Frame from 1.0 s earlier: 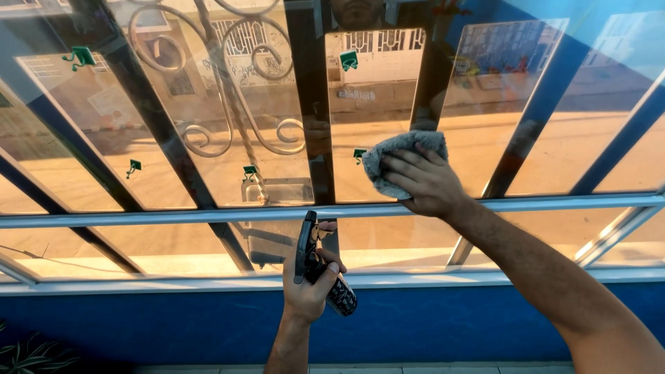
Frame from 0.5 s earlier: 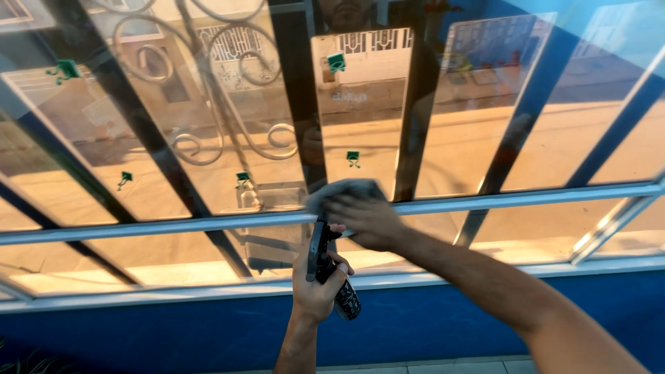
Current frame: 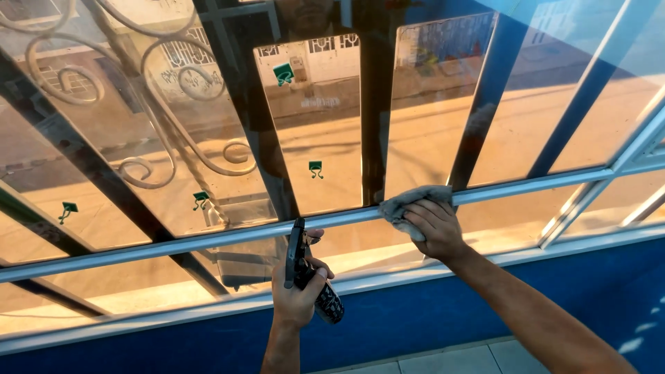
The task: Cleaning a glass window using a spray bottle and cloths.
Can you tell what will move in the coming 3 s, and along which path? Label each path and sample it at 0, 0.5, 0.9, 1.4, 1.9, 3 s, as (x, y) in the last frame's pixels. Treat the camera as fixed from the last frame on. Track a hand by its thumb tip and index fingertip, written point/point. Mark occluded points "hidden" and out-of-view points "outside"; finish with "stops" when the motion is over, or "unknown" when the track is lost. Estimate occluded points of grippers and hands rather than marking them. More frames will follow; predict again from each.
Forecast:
black patterned spray bottle: (310, 278) (299, 248) (280, 247) (272, 244) (254, 246) (240, 170)
gray cleaning cloth: (416, 210) (341, 34) (345, 144) (235, 49) (271, 129) outside
left hand: (324, 270)/(316, 233) (312, 239)/(303, 203) (291, 239)/(285, 209) (288, 236)/(284, 209) (271, 236)/(263, 205) (261, 163)/(264, 152)
right hand: (398, 229)/(396, 218) (319, 110)/(296, 58) (329, 181)/(310, 150) (212, 100)/(196, 45) (261, 158)/(245, 123) outside

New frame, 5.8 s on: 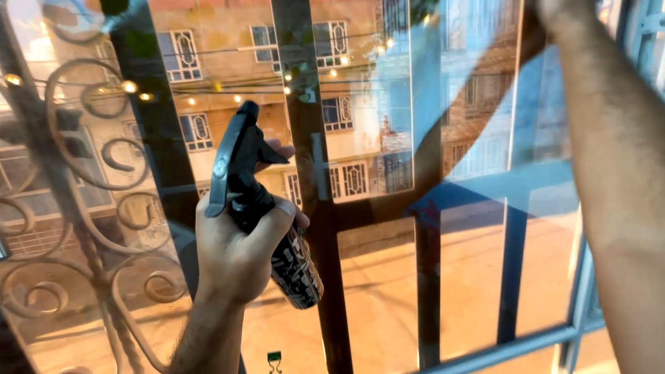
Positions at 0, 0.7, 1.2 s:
black patterned spray bottle: (264, 216) (223, 223) (246, 238)
gray cleaning cloth: hidden (320, 27) (283, 31)
left hand: (279, 202)/(268, 142) (235, 214)/(208, 146) (265, 224)/(241, 158)
right hand: (170, 43)/(158, 7) (342, 54)/(337, 35) (266, 76)/(277, 67)

